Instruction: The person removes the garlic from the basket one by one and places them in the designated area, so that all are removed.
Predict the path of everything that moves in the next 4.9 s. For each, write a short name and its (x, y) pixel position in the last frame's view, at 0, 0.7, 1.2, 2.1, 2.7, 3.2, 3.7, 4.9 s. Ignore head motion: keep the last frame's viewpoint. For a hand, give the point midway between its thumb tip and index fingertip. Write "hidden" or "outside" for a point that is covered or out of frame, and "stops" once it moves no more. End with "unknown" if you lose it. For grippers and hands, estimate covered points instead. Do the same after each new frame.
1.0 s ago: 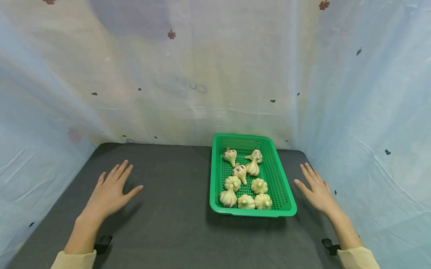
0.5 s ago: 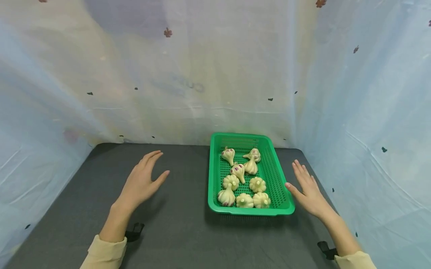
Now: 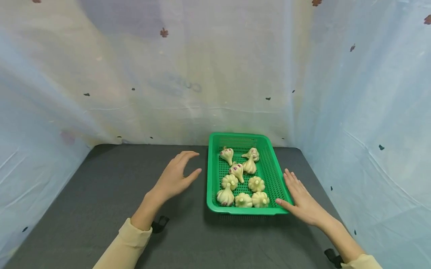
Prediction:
garlic bulb: (225, 197) (225, 197) (226, 197) (228, 196) (232, 187) (226, 173) (210, 156) (147, 152)
left hand: (197, 163) (226, 184) (227, 194) (228, 199) (232, 190) (226, 175) (208, 159) (147, 153)

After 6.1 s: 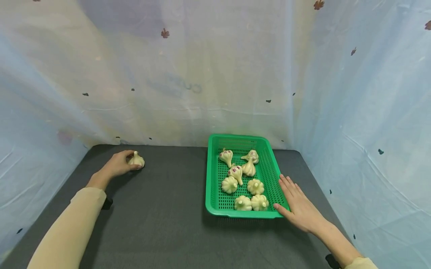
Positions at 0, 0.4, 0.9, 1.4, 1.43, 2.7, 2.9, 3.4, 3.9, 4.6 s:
left hand: (136, 159) (134, 158) (137, 151) (164, 144) (166, 144) (233, 177) (233, 181) (234, 187) (234, 187) (236, 181)

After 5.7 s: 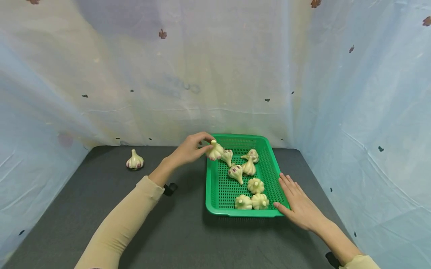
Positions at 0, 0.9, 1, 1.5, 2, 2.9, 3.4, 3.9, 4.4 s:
garlic bulb: (215, 151) (173, 155) (168, 155) (155, 159) stops
left hand: (212, 146) (170, 149) (165, 149) (154, 153) (150, 154) (153, 154) (159, 151) (186, 152) (218, 170)

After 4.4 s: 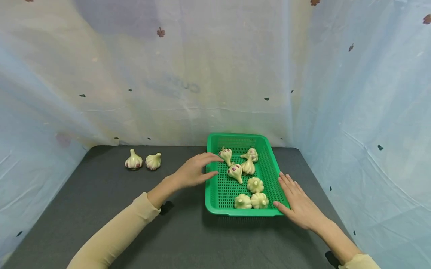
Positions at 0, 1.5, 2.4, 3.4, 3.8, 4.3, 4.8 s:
garlic bulb: (242, 202) (243, 202) (242, 190) (203, 155) (184, 149) (171, 156) (169, 160)
left hand: (218, 170) (243, 204) (239, 189) (200, 154) (181, 148) (169, 154) (168, 158)

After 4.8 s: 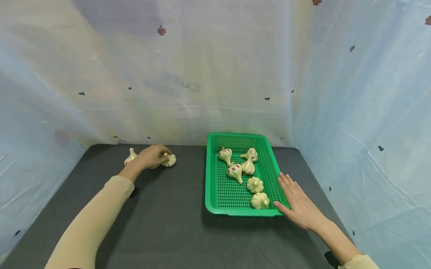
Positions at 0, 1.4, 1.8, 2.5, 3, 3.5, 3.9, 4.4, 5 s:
garlic bulb: (234, 172) (234, 172) (234, 172) (234, 172) (236, 173) (233, 173) (236, 172) (239, 165) (234, 156)
left hand: (167, 158) (190, 150) (213, 155) (233, 168) (237, 173) (235, 175) (237, 173) (237, 169) (233, 157)

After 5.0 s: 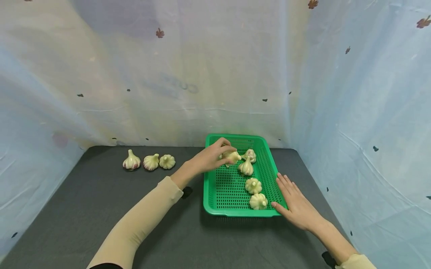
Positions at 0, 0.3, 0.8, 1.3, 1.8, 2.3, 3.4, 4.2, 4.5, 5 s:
garlic bulb: (232, 157) (226, 152) (210, 145) (195, 146) (185, 154) (183, 161) stops
left hand: (231, 157) (225, 151) (208, 145) (193, 144) (185, 154) (182, 160) (185, 158) (218, 153) (225, 154) (228, 159)

